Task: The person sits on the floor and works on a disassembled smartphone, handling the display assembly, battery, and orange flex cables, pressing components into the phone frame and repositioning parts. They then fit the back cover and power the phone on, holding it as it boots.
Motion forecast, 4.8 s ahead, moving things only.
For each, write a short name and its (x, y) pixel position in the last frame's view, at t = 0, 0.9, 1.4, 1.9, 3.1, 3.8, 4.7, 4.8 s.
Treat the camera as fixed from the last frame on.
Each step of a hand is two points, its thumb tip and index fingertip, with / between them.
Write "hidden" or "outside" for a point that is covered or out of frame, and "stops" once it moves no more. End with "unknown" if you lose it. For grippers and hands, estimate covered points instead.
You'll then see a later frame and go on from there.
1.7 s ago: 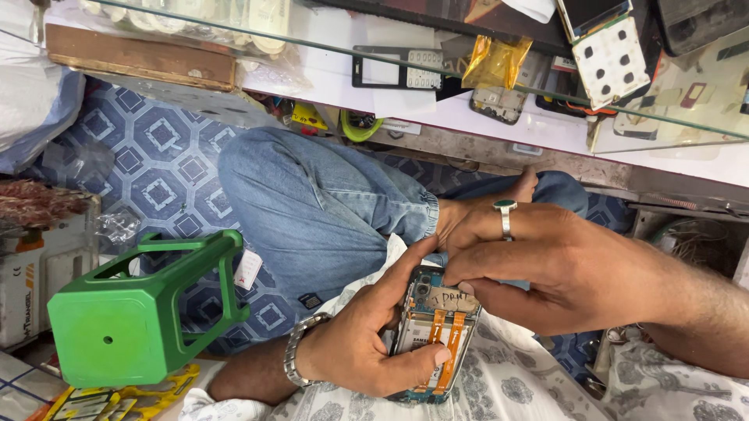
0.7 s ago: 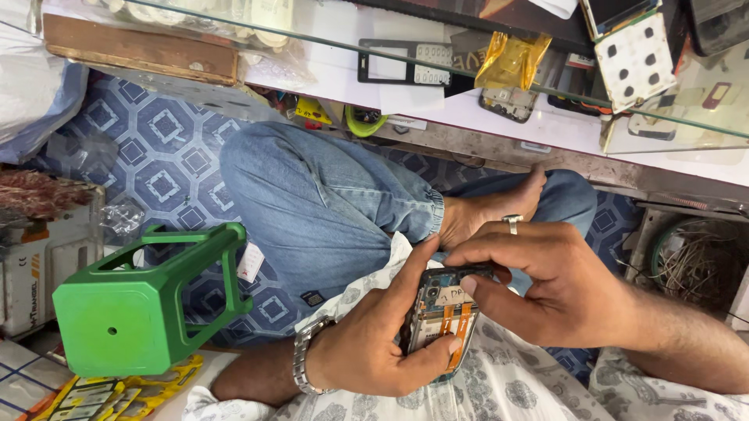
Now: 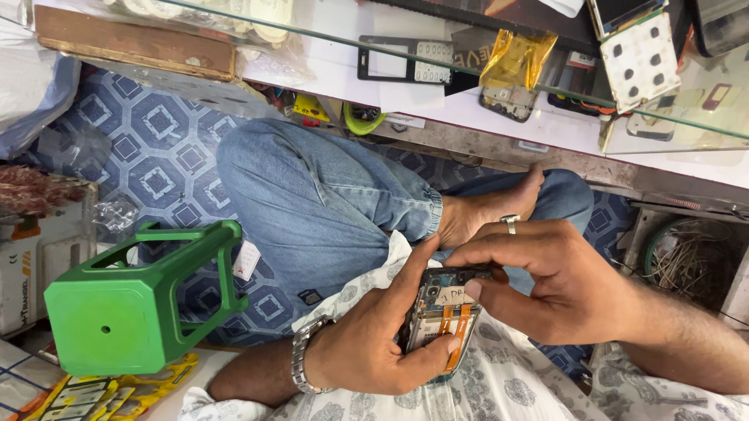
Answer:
opened smartphone with orange flex cables: (442, 324) (444, 320) (433, 290) (450, 276) (447, 275) (445, 275) (440, 270) (441, 270)
left hand: (446, 350)/(426, 236) (447, 346)/(426, 230) (439, 312)/(400, 202) (422, 291)/(423, 220) (423, 271)/(424, 251) (422, 265)/(422, 252) (424, 256)/(415, 251) (425, 256)/(416, 250)
right hand: (480, 289)/(455, 263) (470, 279)/(457, 262) (474, 287)/(451, 251) (463, 313)/(455, 260) (458, 304)/(457, 272) (455, 305)/(456, 272) (450, 297)/(451, 265) (450, 296)/(450, 268)

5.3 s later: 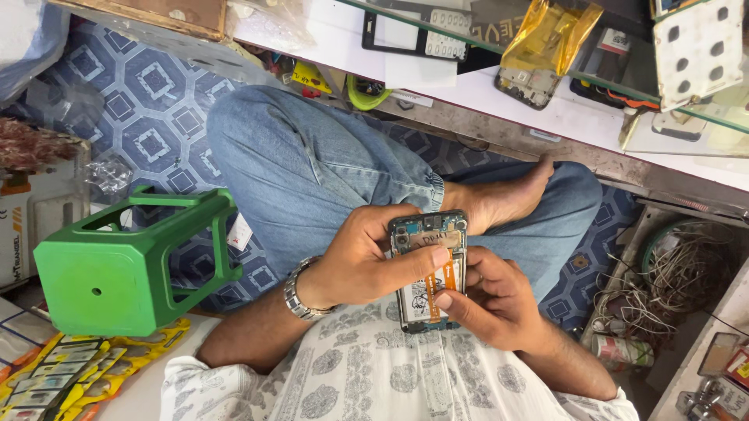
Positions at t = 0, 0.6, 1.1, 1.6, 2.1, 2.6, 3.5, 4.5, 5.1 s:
opened smartphone with orange flex cables: (429, 271) (425, 273) (425, 270) (427, 270) (427, 269) (430, 274) (437, 268) (421, 226) (423, 227)
left hand: (439, 256)/(437, 254) (429, 245)/(424, 237) (430, 243)/(427, 231) (430, 242)/(428, 230) (423, 241)/(427, 227) (417, 229)/(435, 217) (428, 271)/(441, 248) (414, 233)/(419, 214) (423, 239)/(427, 218)
right hand: (444, 299)/(440, 264) (443, 299)/(437, 265) (444, 297)/(439, 263) (445, 295)/(439, 261) (445, 296)/(437, 261) (450, 300)/(439, 264) (465, 288)/(447, 241) (468, 282)/(455, 232) (473, 280)/(457, 231)

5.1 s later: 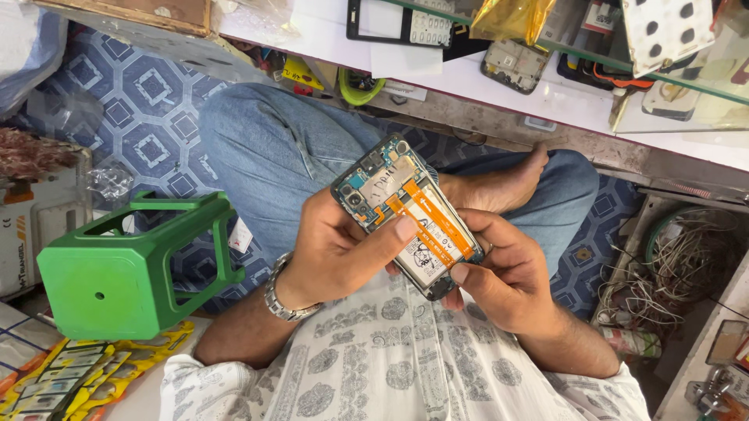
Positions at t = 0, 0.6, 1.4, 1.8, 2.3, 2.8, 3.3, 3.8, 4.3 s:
opened smartphone with orange flex cables: (408, 218) (405, 221) (415, 232) (444, 248) (467, 258) (468, 258) (483, 279) (482, 294) (506, 304)
left hand: (406, 228)/(410, 207) (410, 233)/(418, 218) (390, 215)/(423, 208) (413, 214)/(468, 222) (438, 213)/(502, 228) (444, 211)/(501, 231) (446, 217)/(518, 263) (442, 226)/(515, 253) (414, 333)/(500, 258)
right hand: (462, 269)/(445, 221) (460, 271)/(445, 224) (462, 309)/(479, 274) (484, 318)/(511, 288) (495, 305)/(517, 312) (507, 290)/(527, 304) (533, 312)/(552, 333) (515, 347)/(549, 350) (544, 349)/(592, 353)

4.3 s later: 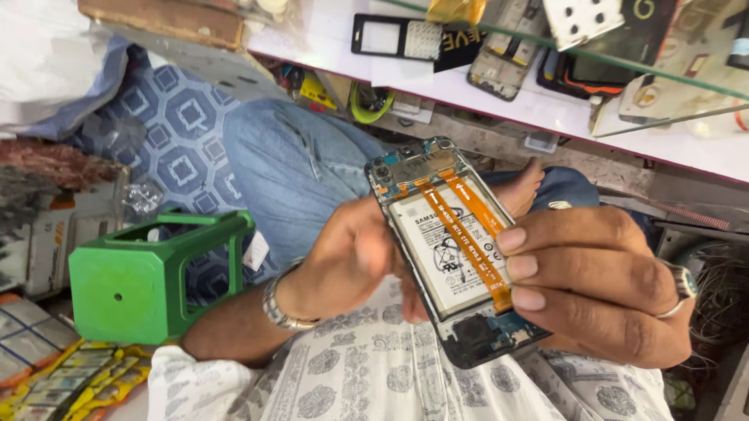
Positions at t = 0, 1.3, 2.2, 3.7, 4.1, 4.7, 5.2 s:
opened smartphone with orange flex cables: (456, 248) (456, 270) (454, 273) (452, 270) (461, 283) stops
left hand: (364, 250)/(459, 218) (455, 269)/(467, 253) (459, 275)/(469, 259) (458, 275)/(468, 258) (452, 294)/(469, 273) stops
right hand: (498, 300)/(529, 286) (512, 306)/(534, 274) (521, 299)/(544, 264) (509, 309)/(545, 276) (506, 293)/(547, 271) (502, 315)/(540, 278) (536, 349)/(539, 300)

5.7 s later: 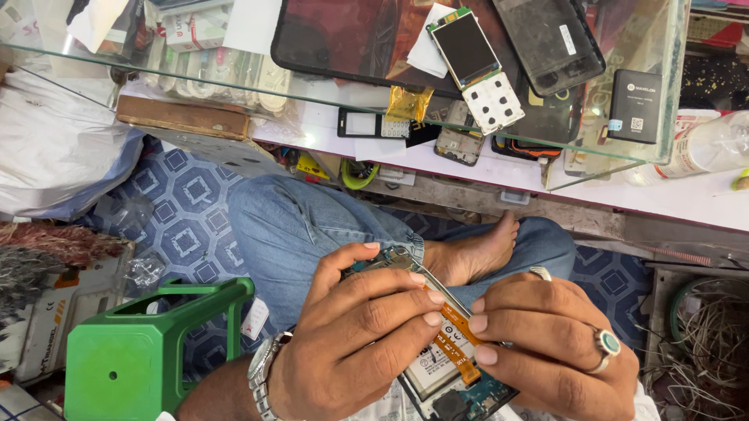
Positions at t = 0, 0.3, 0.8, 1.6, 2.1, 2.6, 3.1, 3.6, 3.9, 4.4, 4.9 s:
opened smartphone with orange flex cables: (428, 337) (428, 338) (428, 329) (378, 232) (387, 251) (364, 301) (379, 299) (387, 323) (391, 309) (383, 267) (377, 276)
left hand: (416, 335)/(435, 322) (415, 337)/(435, 322) (412, 329)/(427, 310) (381, 248)/(388, 234) (340, 257)/(243, 205) (347, 327)/(339, 305) (378, 338)/(373, 318) (384, 368)/(393, 362) (386, 339)/(397, 336) (372, 272)/(379, 254) (372, 280)/(372, 268)
right hand: (481, 382)/(484, 347) (483, 387)/(487, 346) (466, 361)/(479, 325) (441, 252)/(423, 234) (408, 265)/(422, 237) (392, 275)/(387, 254) (433, 234)/(410, 231) (404, 248)/(400, 236) (401, 253)/(402, 223) (402, 252)/(396, 227) (387, 264)/(382, 242)

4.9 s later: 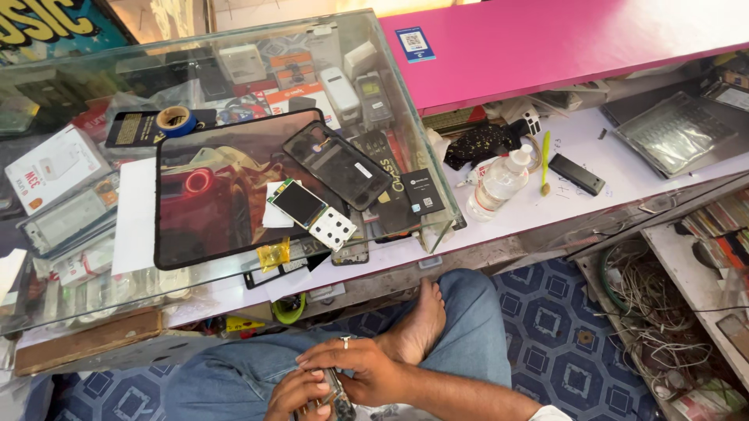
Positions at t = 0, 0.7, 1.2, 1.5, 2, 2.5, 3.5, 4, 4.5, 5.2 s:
opened smartphone with orange flex cables: (324, 398) (305, 386) (313, 390) (317, 393) (336, 359) (340, 355) (311, 391) (312, 415) stops
left hand: (328, 405)/(321, 393) (308, 389)/(309, 377) (310, 394)/(311, 376) (313, 399)/(316, 379) (317, 370)/(320, 359) (315, 378)/(315, 361) (313, 405)/(312, 382) outside/(308, 408) outside/(316, 408) outside/(317, 406)
right hand: (323, 381)/(307, 364) (331, 390)/(317, 369) (330, 380)/(321, 375) (329, 379)/(321, 377) (349, 329)/(345, 327) (361, 318)/(359, 322) (346, 371)/(332, 369) (354, 397)/(341, 396) (356, 398)/(342, 394) (360, 399)/(343, 396)

